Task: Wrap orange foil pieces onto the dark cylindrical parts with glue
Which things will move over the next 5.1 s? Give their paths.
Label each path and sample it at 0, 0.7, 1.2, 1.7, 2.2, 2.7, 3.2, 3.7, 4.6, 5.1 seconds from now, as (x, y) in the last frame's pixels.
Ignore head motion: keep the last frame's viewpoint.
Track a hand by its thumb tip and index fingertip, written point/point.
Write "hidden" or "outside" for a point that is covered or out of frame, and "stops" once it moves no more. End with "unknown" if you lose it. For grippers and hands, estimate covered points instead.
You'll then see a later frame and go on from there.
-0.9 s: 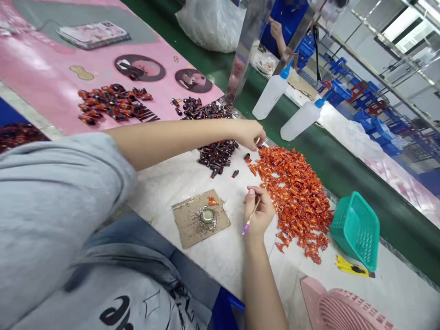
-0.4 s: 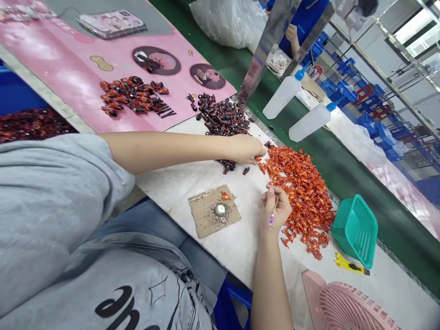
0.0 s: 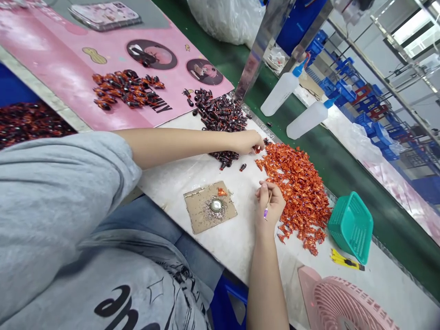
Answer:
wooden glue stick with purple end: (268, 204) (280, 205) (247, 222) (245, 224) (227, 221) (223, 219) (238, 188) (234, 209) (232, 204) (234, 205)
dark cylindrical part: hidden (222, 161) (199, 187) (195, 194) (197, 196) (196, 193) (197, 201) (200, 199) stops
left hand: (251, 151)/(259, 152) (233, 158)/(229, 157) (200, 187)/(207, 179) (194, 197)/(199, 190) (197, 199)/(204, 193) (197, 195)/(203, 191) (197, 206)/(203, 197) (201, 201)/(206, 195) stops
right hand: (263, 183)/(258, 185) (293, 189)/(273, 183) (233, 199)/(223, 199) (227, 201)/(218, 205) (221, 205)/(210, 205) (213, 203)/(202, 202) (207, 184)/(201, 201) (223, 199)/(217, 198) (215, 196)/(212, 196) (221, 195)/(217, 197)

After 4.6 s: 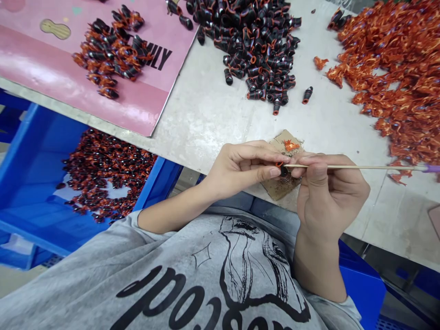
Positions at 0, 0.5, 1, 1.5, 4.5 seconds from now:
wooden glue stick with purple end: (362, 167) (363, 166) (371, 177) (368, 187) hidden
dark cylindrical part: (283, 171) (283, 169) (281, 160) (279, 161) hidden
left hand: (288, 177)/(292, 161) (288, 176)/(289, 161) (287, 161)/(288, 152) (284, 161)/(284, 153) unknown
right hand: (311, 160)/(305, 162) (319, 155)/(313, 160) (318, 160)/(312, 160) (298, 166)/(291, 164) (439, 134)/outside

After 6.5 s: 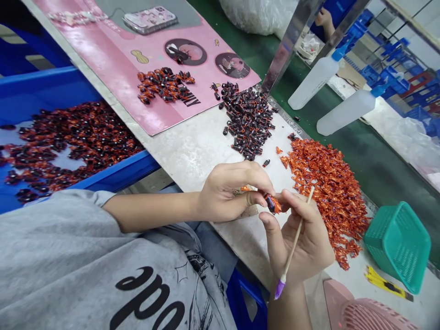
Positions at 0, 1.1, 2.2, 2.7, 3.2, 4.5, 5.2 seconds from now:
wooden glue stick with purple end: (295, 243) (288, 248) (286, 243) (308, 231) (307, 223) (274, 210) (268, 220)
dark cylindrical part: (270, 203) (277, 213) (269, 209) (270, 208) hidden hidden hidden
orange foil piece: (276, 205) (280, 215) (275, 213) (265, 201) hidden hidden hidden
left hand: (273, 203)/(274, 201) (273, 218)/(270, 218) (269, 218)/(269, 217) (267, 203)/(263, 213) (184, 93)/(182, 102) (229, 183)/(232, 179) (234, 189)/(238, 183)
right hand: (259, 209)/(280, 192) (265, 207)/(269, 227) (266, 216)/(266, 223) (304, 214)/(284, 205) (320, 182)/(289, 187) (256, 185)/(247, 202) (267, 197)/(248, 207)

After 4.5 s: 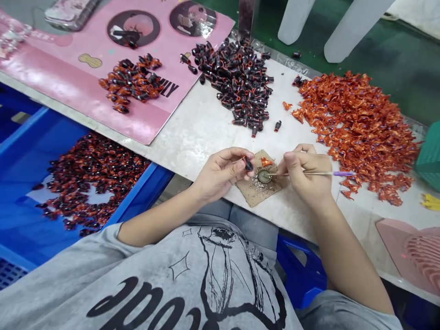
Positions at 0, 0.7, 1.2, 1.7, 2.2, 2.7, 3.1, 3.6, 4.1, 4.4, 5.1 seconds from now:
wooden glue stick with purple end: (313, 173) (314, 188) (322, 185) (314, 163) (321, 165) (317, 173) (316, 179) (313, 174) (310, 174) (311, 175) (358, 143)
dark cylindrical part: (248, 165) (255, 168) (260, 185) (258, 172) (250, 157) (253, 160) (254, 165) (255, 166) stops
left hand: (251, 163)/(252, 157) (260, 167)/(260, 159) (267, 192)/(269, 184) (263, 172)/(261, 164) (253, 156)/(248, 150) (257, 160)/(251, 153) (258, 163)/(252, 157) (260, 165)/(255, 159) stops
right hand: (284, 153)/(276, 176) (305, 162)/(281, 181) (280, 165)/(284, 193) (292, 154)/(292, 164) (270, 159)/(282, 174) (286, 155)/(286, 174) (275, 164)/(279, 174) (288, 163)/(285, 169) (278, 166)/(278, 168) (276, 165)/(277, 170) (394, 140)/(344, 119)

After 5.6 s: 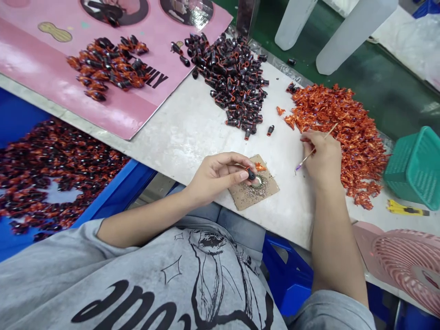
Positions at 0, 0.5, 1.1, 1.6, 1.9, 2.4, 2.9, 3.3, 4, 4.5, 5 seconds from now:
wooden glue stick with purple end: (316, 147) (334, 177) (327, 186) (384, 214) (383, 234) (375, 236) (371, 235) (365, 233) (362, 244) (356, 225) (337, 183)
dark cylindrical part: (252, 175) (259, 171) (288, 158) (323, 176) (337, 182) (327, 194) (323, 196) (314, 195) (318, 196) (322, 189) hidden
orange foil piece: hidden (310, 145) (295, 154) (345, 167) (345, 183) (334, 196) (331, 197) (321, 197) (330, 200) (312, 186) (173, 108)
left hand: (255, 174)/(252, 167) (265, 170)/(259, 166) (294, 156)/(288, 147) (325, 180)/(325, 167) (342, 189)/(341, 175) (324, 186)/(334, 202) (331, 196)/(325, 201) (321, 180)/(289, 206) (313, 203)/(311, 219) (310, 183)/(307, 196) (167, 101)/(167, 116)
right hand: (304, 143)/(299, 135) (308, 144)/(307, 134) (299, 161)/(293, 150) (337, 172)/(358, 156) (335, 193)/(357, 177) (319, 188)/(327, 191) (315, 197)/(321, 190) (310, 192)/(318, 185) (326, 210)/(307, 219) (320, 214)/(315, 206) (313, 157)/(308, 176)

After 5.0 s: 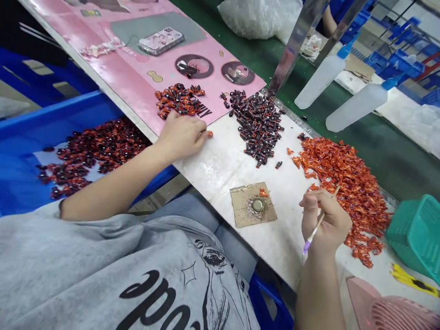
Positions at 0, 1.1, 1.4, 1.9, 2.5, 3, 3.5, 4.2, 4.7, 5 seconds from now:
wooden glue stick with purple end: (320, 220) (285, 212) (291, 209) (296, 209) (313, 217) (316, 216) (291, 212) (290, 203) stops
orange foil piece: (209, 135) (200, 127) stops
dark cylindrical part: hidden (247, 177) (248, 194) (253, 188) (259, 194) (252, 185) (247, 179) (254, 197) (248, 184) (247, 180)
left hand: (208, 130)/(203, 139) (244, 177)/(248, 177) (256, 189)/(255, 188) (258, 188)/(261, 181) (260, 192)/(259, 190) (253, 186)/(254, 186) (245, 180)/(248, 180) (258, 199)/(258, 193) (255, 178)/(257, 177) (253, 180)/(256, 173)
right hand: (303, 194)/(300, 210) (269, 197)/(264, 214) (275, 189)/(268, 207) (277, 188)/(267, 206) (313, 190)/(279, 198) (309, 188)/(281, 201) (269, 189)/(260, 204) (259, 194)/(262, 198) (270, 192)/(265, 199) (266, 193)/(263, 201)

